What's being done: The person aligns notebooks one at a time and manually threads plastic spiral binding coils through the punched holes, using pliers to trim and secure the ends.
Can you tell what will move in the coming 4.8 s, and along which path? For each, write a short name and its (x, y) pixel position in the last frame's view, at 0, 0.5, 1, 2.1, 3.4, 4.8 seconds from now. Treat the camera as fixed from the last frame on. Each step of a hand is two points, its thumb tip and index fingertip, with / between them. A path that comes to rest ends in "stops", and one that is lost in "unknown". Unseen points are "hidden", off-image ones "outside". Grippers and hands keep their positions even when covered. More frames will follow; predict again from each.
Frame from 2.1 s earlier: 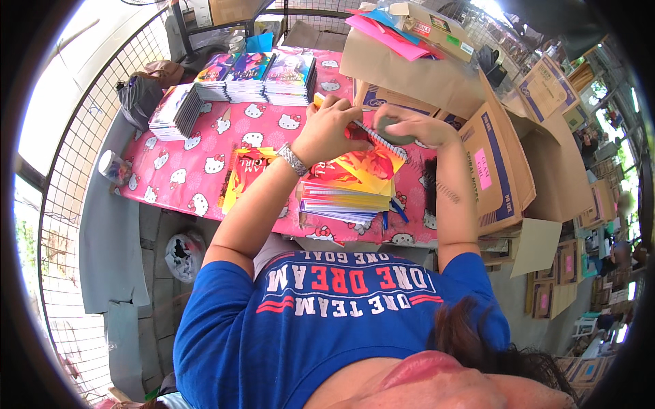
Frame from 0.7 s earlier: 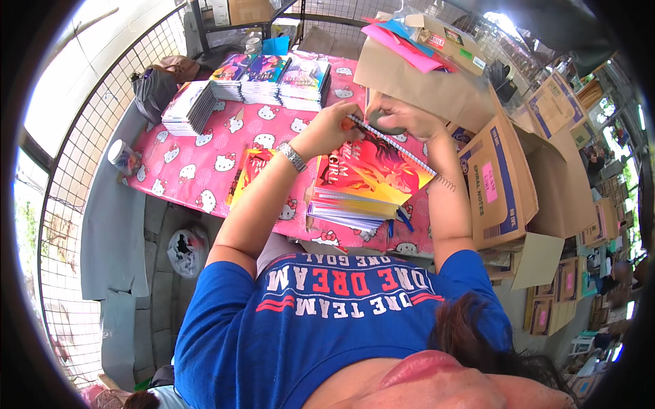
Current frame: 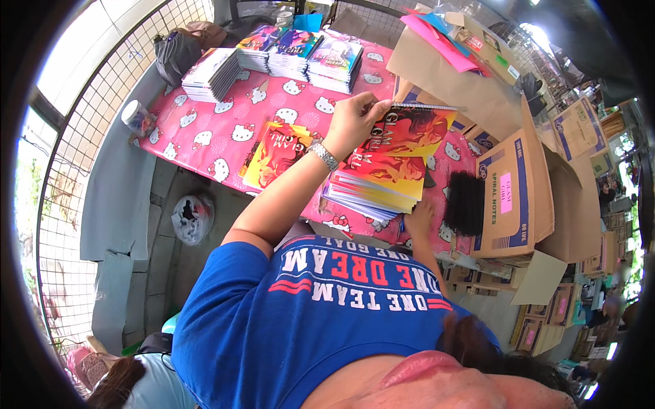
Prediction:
red and yellow Glam Girl notebook: (405, 131) (408, 131) (411, 139) (273, 155) (275, 150) (275, 150)
red and yellow Glam Girl notebook: (387, 172) (387, 172) (387, 172) (387, 172) (415, 138) (400, 128)
black spiral coil: (422, 106) (414, 104) (414, 110) (249, 148) hidden hidden
blue-handled pliers: (403, 221) (401, 219) (453, 158) (403, 219) (415, 211) (415, 211)
left hand: (385, 110)/(376, 101) (387, 111)/(379, 97) (382, 118)/(379, 114) (244, 164)/(237, 157) (414, 135)/(425, 127) (421, 146)/(435, 137)
right hand: (405, 206)/(421, 194) (391, 225)/(410, 209) (408, 170)/(427, 146) (413, 200)/(419, 193) (457, 156)/(457, 142) (452, 142)/(445, 131)

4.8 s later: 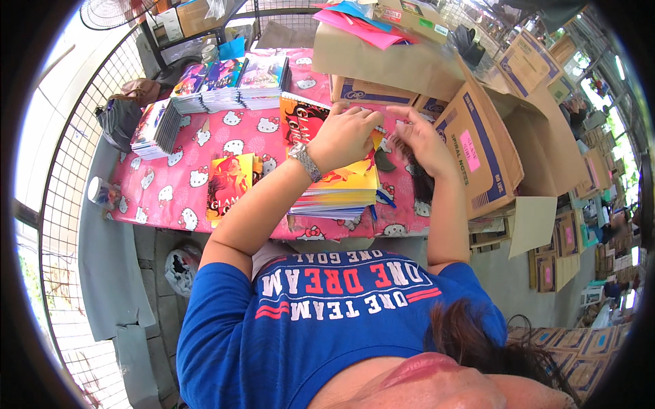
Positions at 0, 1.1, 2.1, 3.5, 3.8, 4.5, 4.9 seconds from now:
red and yellow Glam Girl notebook: (327, 131) (354, 134) (341, 141) (357, 151) (359, 158) (355, 157) (341, 134)
black spiral coil: (409, 155) (429, 172) (417, 170) (406, 154) (404, 153) (384, 139) (354, 106)
dark green rubber pad: (384, 161) (401, 137) (391, 136) (379, 121) (390, 112) (357, 113) (372, 137)
left hand: (368, 138)/(379, 124) (364, 134)/(380, 120) (373, 152)/(368, 127) (364, 147)/(352, 119) (351, 138)/(346, 116) (339, 130)/(332, 111) (329, 116)/(319, 115)
right hand: (399, 124)/(390, 115) (410, 135)/(387, 118) (410, 150)/(379, 132) (391, 129)/(367, 119) (392, 121)/(361, 110) (364, 112)/(345, 109) (374, 168)/(385, 150)

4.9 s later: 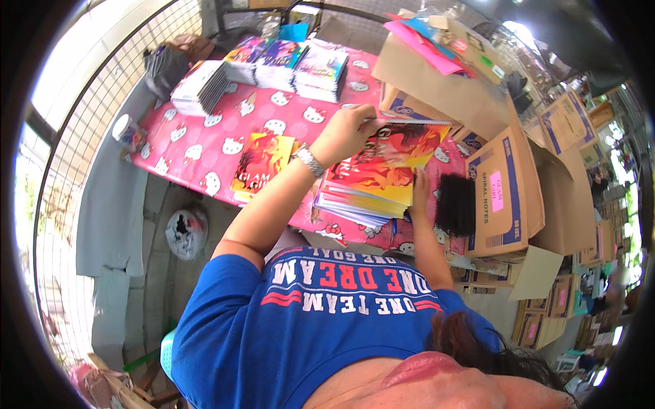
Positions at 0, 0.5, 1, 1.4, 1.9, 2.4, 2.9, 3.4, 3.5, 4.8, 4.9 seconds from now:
red and yellow Glam Girl notebook: (397, 144) (398, 142) (396, 132) (396, 134) (392, 133) (397, 135) (326, 130) (300, 164) stops
red and yellow Glam Girl notebook: (377, 182) (377, 182) (377, 182) (377, 182) (377, 182) (377, 182) (377, 182) (377, 182) (377, 182) (414, 156) (411, 153)
black spiral coil: (409, 122) (410, 118) (399, 107) (403, 108) (398, 107) (400, 111) (336, 115) hidden hidden hidden hidden
blue-handled pliers: (400, 220) (448, 197) (398, 162) (394, 158) (382, 146) (381, 148) (441, 176) (408, 222) stops
dark green rubber pad: (415, 155) (420, 182) stops
left hand: (384, 124)/(374, 120) (380, 122)/(368, 119) (379, 120)/(359, 122) (376, 120)/(368, 112) (369, 120)/(361, 114) (361, 124)/(364, 118) (320, 87)/(322, 79) (332, 119)/(337, 111) (373, 135)/(378, 129) (408, 161)/(412, 147) (411, 165)/(421, 150)
right hand: (403, 185)/(418, 171) (434, 200)/(450, 191) (391, 179)/(408, 149) (387, 177)/(401, 146) (380, 165)/(394, 133) (379, 165)/(392, 138) (430, 183)/(440, 164) (422, 204)/(433, 198) (436, 201)/(445, 199) (441, 173)/(433, 161) (442, 171)/(435, 156)

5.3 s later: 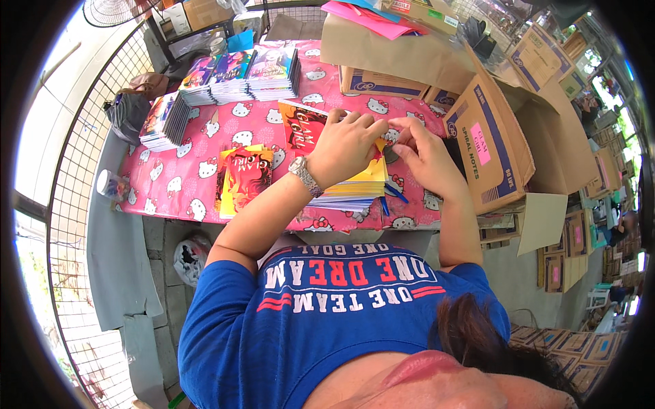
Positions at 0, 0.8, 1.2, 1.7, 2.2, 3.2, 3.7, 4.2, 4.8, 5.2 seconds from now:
red and yellow Glam Girl notebook: (327, 133) (344, 140) (343, 139) (342, 138) (350, 148) (350, 149) (355, 143) (352, 125) stops
black spiral coil: (411, 153) (421, 162) (420, 166) (415, 161) (404, 152) (378, 135) (371, 120) (357, 98) stops
blue-handled pliers: (390, 195) (390, 195) (390, 195) (390, 195) (390, 195) (390, 195) (390, 195) (390, 197) (319, 156) (309, 179)
dark green rubber pad: (391, 153) (396, 135) (389, 130) (408, 124) (392, 113) (351, 108) (377, 135) (396, 156) stops
left hand: (371, 143)/(381, 128) (374, 152)/(364, 130) (375, 152)/(368, 126) (376, 155)/(362, 127) (353, 143)/(342, 117) (329, 128)/(323, 106) (325, 119)/(319, 107) (317, 109)/(314, 107) (319, 120)/(316, 116) (316, 124)/(315, 116)
right hand: (399, 136)/(394, 118) (409, 134)/(387, 132) (416, 131)/(392, 126) (406, 129)/(384, 125) (395, 108)/(370, 109) (358, 104)/(340, 106) (359, 116)/(357, 115) (384, 201)/(397, 185) (337, 156)/(343, 124) (345, 157)/(337, 139)

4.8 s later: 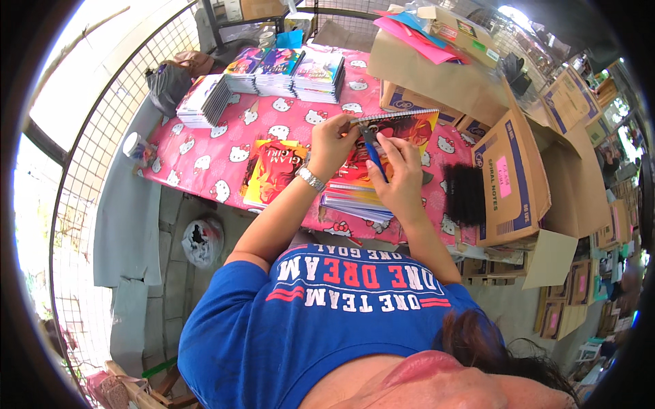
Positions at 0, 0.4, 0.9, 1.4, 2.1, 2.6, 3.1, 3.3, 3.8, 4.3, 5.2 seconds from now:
red and yellow Glam Girl notebook: (395, 138) (395, 136) (274, 173) (271, 163) stops
red and yellow Glam Girl notebook: (353, 174) (353, 174) (353, 174) (353, 174) (386, 139) (391, 144) (377, 138) (378, 139) (379, 133) stops
black spiral coil: (395, 115) (394, 114) (249, 169) hidden hidden hidden hidden hidden hidden hidden hidden
black spiral coil: hidden hidden hidden hidden hidden hidden hidden hidden (444, 163) (443, 170) (447, 189)
blue-handled pliers: (372, 150) (367, 162) (410, 205) stops
dark green rubber pad: (426, 178) (426, 178) (426, 178) (426, 178) (426, 178) (426, 178) (426, 178) (426, 178) (426, 178) (426, 178) (439, 137)
left hand: (360, 127)/(358, 123) (357, 130)/(357, 123) (247, 182)/(243, 178) (375, 130)/(376, 125) (391, 127)/(400, 119) (399, 139)/(415, 131) (388, 136)/(404, 129) (397, 137)/(405, 128) (407, 142)/(408, 135) (407, 142)/(422, 134) (404, 154)/(397, 130)
right hand: (372, 163)/(384, 134) (380, 165)/(374, 147) (408, 208)/(415, 197) (445, 186)/(451, 186) (453, 160)/(449, 146) (427, 152)/(428, 151) (422, 158)/(434, 148) (421, 163)/(428, 150) (435, 153)/(435, 143) (431, 160)/(432, 148) (441, 140)/(428, 131)

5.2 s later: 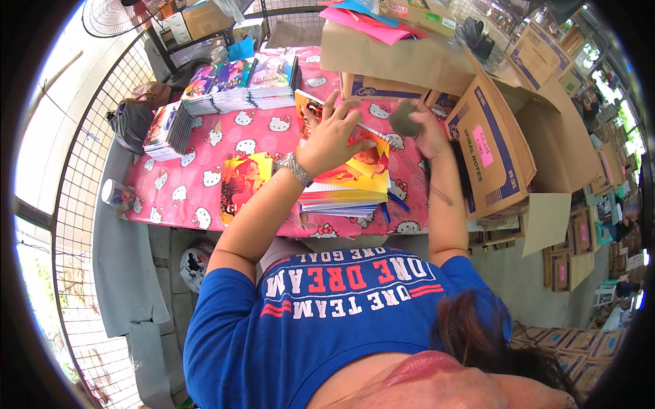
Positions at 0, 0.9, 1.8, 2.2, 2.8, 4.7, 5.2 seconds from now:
red and yellow Glam Girl notebook: (343, 133) (349, 139) (350, 149) (340, 150) hidden (326, 135) (338, 136)
black spiral coil: (424, 170) (426, 174) (385, 133) (362, 127) hidden (327, 104) (339, 110)
blue-handled pliers: (392, 203) (392, 203) (392, 203) (392, 203) (392, 203) (392, 203) (409, 168)
dark green rubber pad: (405, 119) (415, 129) (391, 115) (350, 112) hidden hidden (396, 169)
left hand: (370, 145)/(358, 122) (380, 155)/(369, 129) (365, 144)/(356, 114) (343, 137)/(329, 114) (333, 121)/(320, 110) (308, 121)/(301, 124) (312, 130)/(304, 129)
right hand: (407, 121)/(393, 114) (418, 139)/(392, 123) (403, 113)/(370, 108) (384, 96)/(346, 99) (324, 111)/(296, 114) (394, 157)/(404, 147) (395, 174)/(408, 157)

